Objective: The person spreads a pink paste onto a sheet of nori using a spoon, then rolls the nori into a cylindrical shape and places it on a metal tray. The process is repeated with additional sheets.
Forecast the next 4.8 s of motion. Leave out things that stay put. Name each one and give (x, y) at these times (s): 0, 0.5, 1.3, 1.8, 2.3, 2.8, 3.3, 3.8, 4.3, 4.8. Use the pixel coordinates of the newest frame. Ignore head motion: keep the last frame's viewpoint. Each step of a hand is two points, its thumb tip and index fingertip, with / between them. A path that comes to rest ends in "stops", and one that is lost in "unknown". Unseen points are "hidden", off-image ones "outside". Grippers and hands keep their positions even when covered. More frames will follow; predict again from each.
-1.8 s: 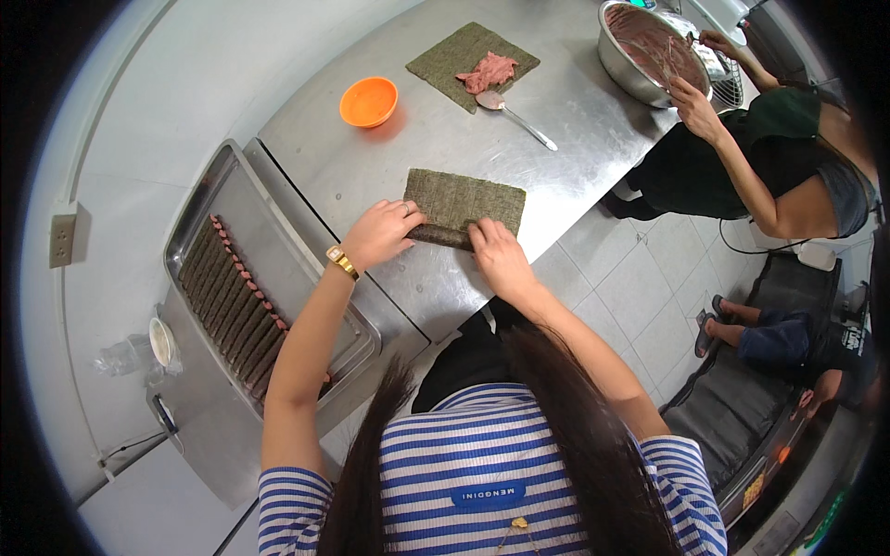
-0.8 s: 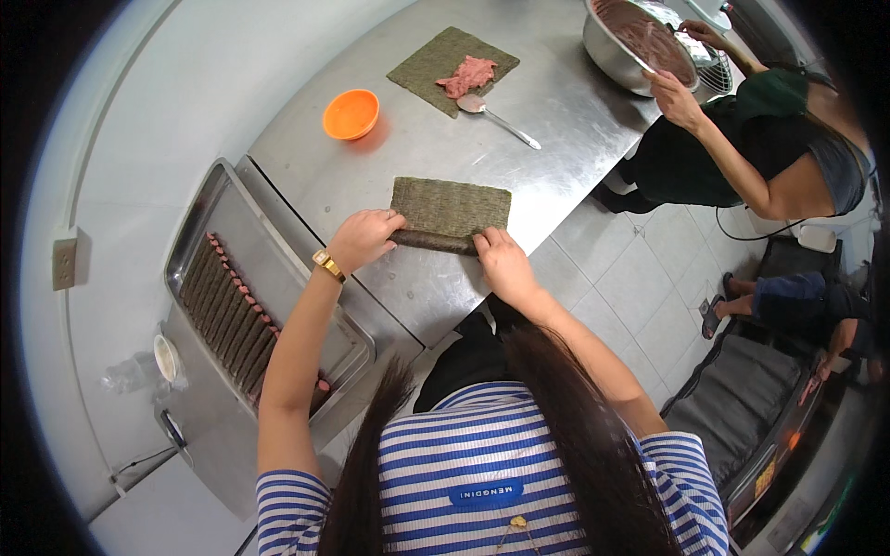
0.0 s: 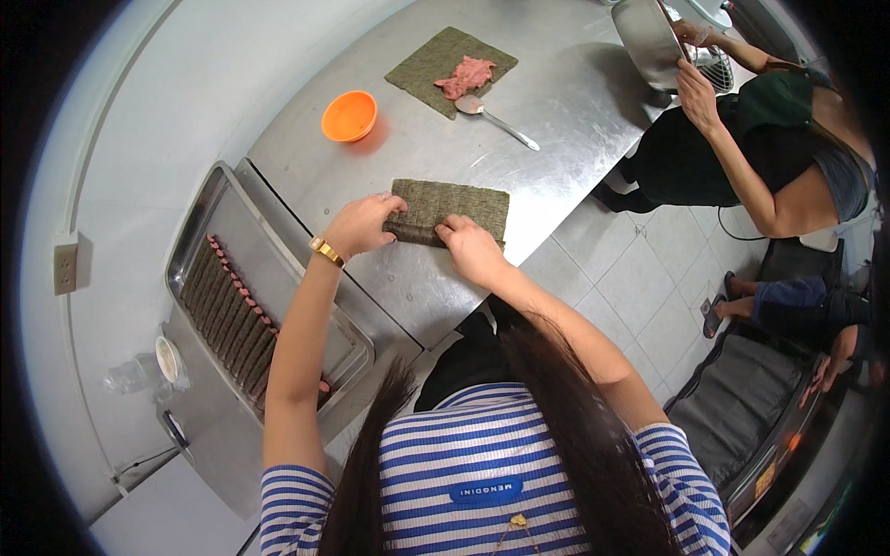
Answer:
left hand: (389, 239)/(399, 212) (401, 233)/(408, 218) (413, 242)/(419, 222) (417, 238)/(421, 213) (415, 231)/(421, 218) (416, 223)/(423, 201) (416, 224)/(420, 207) (413, 221)/(423, 203) stops
right hand: (457, 248)/(441, 230) (461, 245)/(456, 227) (443, 238)/(440, 229) (443, 239)/(437, 223) (477, 238)/(473, 222) (449, 228)/(446, 213) (459, 227)/(455, 210) (486, 231)/(486, 211) (450, 220)/(440, 201) (486, 222)/(482, 210)

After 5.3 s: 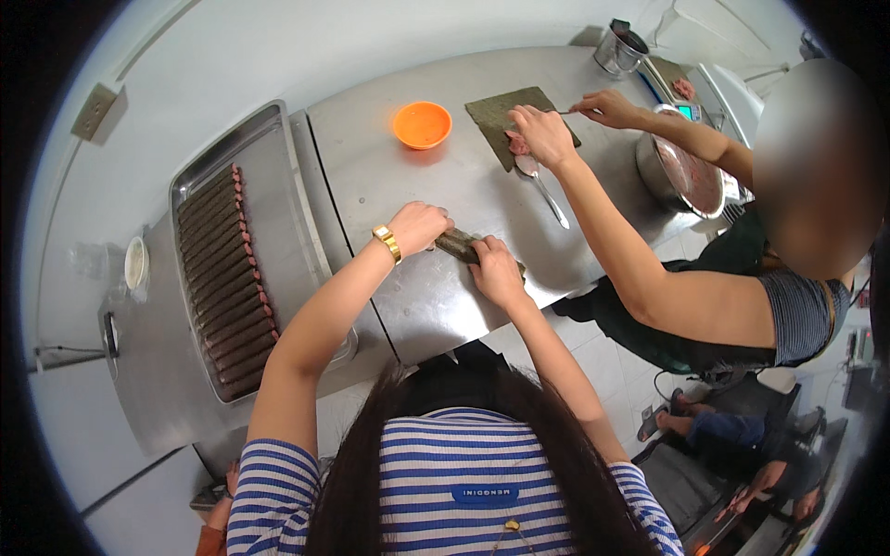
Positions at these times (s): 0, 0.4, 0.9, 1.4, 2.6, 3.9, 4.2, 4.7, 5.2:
nori sheet wrapped around pink filling: (460, 246) (454, 242) (416, 217) (421, 225) stops
left hand: (431, 243)/(442, 231) (420, 219)/(427, 213) (413, 252)/(416, 219) (427, 247)/(416, 220) stops
right hand: (472, 267)/(474, 246) (472, 267)/(474, 247) (422, 232)/(427, 218) (449, 140)/(433, 124) (420, 151)/(426, 133) (440, 222)/(427, 200) (485, 286)/(459, 259) (423, 151)/(429, 130) (475, 286)/(452, 261)

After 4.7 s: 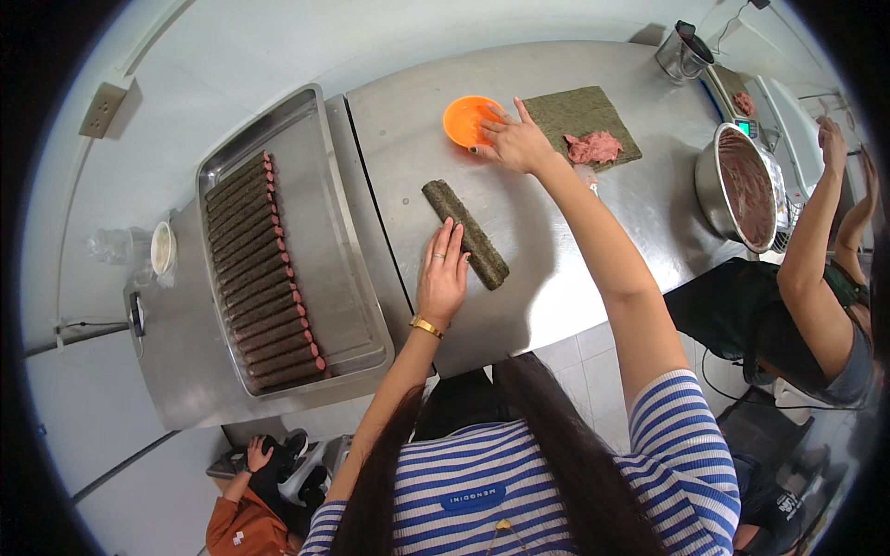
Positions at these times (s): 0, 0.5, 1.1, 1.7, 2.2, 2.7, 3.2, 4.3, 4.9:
nori sheet wrapped around pink filling: (465, 233) (465, 233) (470, 235) (458, 220) (457, 222) (461, 252) (465, 250) (463, 246) (470, 244)
right hand: (474, 149)/(480, 124) (519, 297)/(498, 270) (474, 217)/(449, 190) (462, 241)/(467, 214) (464, 247)/(471, 223) (475, 267)/(470, 251) (480, 264)/(478, 250) (487, 266)/(493, 243) (488, 260)/(490, 238)

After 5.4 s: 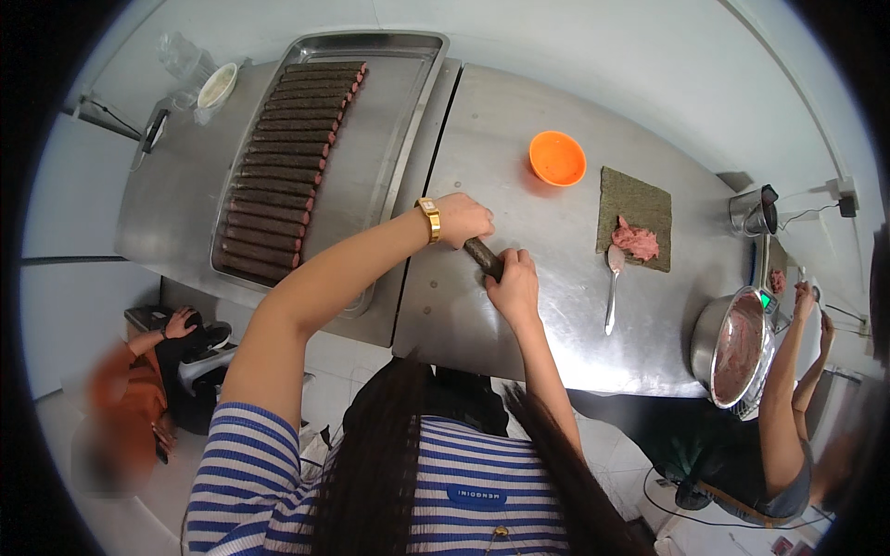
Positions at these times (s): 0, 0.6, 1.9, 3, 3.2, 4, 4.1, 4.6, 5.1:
nori sheet wrapped around pink filling: (484, 257) (481, 260) (349, 60) (343, 63) (345, 61) (342, 61) (335, 59) (326, 58) (326, 58)
left hand: (464, 238)/(472, 237) (468, 241)/(473, 240) (223, 265)/(217, 247) (222, 263)/(216, 247) (221, 263)/(216, 247) (220, 262)/(215, 246) (221, 262)/(215, 245) (215, 248)/(210, 231) (265, 256)/(270, 241)
right hand: (491, 279)/(501, 259) (490, 281)/(495, 258) (367, 68)/(366, 59) (353, 62)/(359, 62) (354, 60)/(359, 60) (347, 61)/(363, 54) (345, 60)/(363, 48) (346, 221)/(349, 189) (478, 335)/(490, 314)

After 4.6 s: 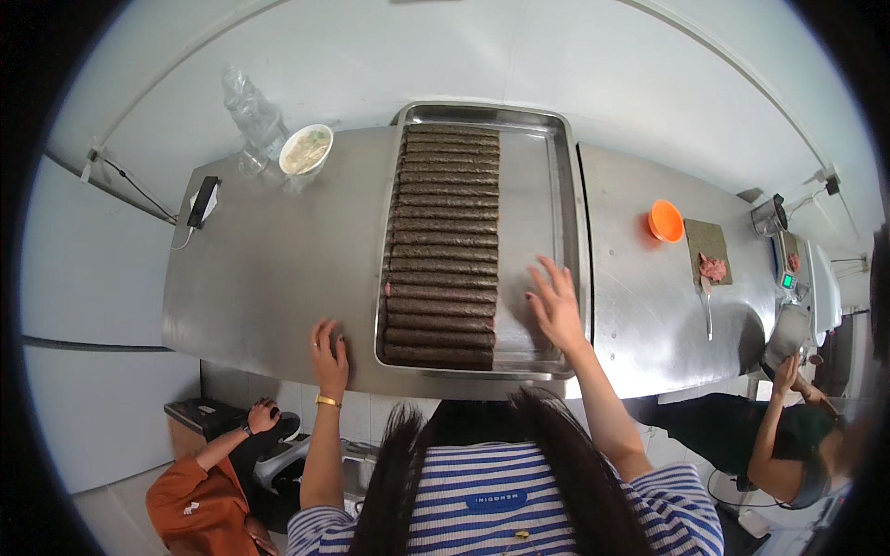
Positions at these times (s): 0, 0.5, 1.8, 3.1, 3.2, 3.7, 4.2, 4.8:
left hand: (341, 339)/(331, 320) (441, 340)/(444, 324) (448, 291)/(450, 275) (446, 216)/(448, 201) (446, 217)/(447, 202) (445, 195)/(446, 180) (447, 172)/(447, 159) (453, 144)/(447, 123)
right hand: (532, 296)/(533, 266) (626, 368)/(634, 350) (621, 359)/(631, 342) (624, 363)/(634, 349) (624, 363)/(634, 349) (624, 365)/(634, 350) stops

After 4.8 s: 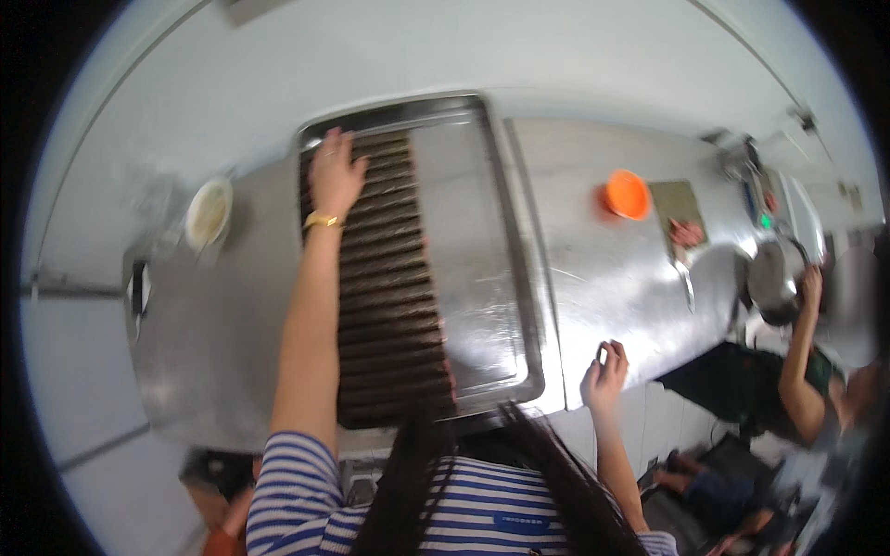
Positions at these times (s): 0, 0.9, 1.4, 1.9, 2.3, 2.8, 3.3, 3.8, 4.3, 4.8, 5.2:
flat nori sheet with pink paste: (679, 218) (679, 218) (679, 218) (672, 212) (672, 212) (670, 279) (624, 305) stops
metal spoon: (686, 279) (683, 273) (695, 283) (703, 312) (703, 311) (706, 306) (647, 288) (652, 293) (653, 306) (653, 301) (651, 297)
left hand: (360, 158)/(349, 135) (632, 294)/(628, 292) (650, 258)/(644, 259) (648, 220)/(648, 222) (645, 226)/(641, 226) (625, 283)/(617, 284) (570, 287)/(560, 282) (575, 311)/(570, 302) stops
right hand: (597, 364)/(605, 345) (662, 291)/(681, 277) (680, 293)/(680, 285) (687, 320)/(685, 315) (686, 320)/(685, 314) (692, 311)/(686, 307) (642, 294)/(632, 292) (662, 307)/(656, 302) (656, 317)/(651, 312) (649, 315)/(643, 309) (646, 307)/(640, 300)

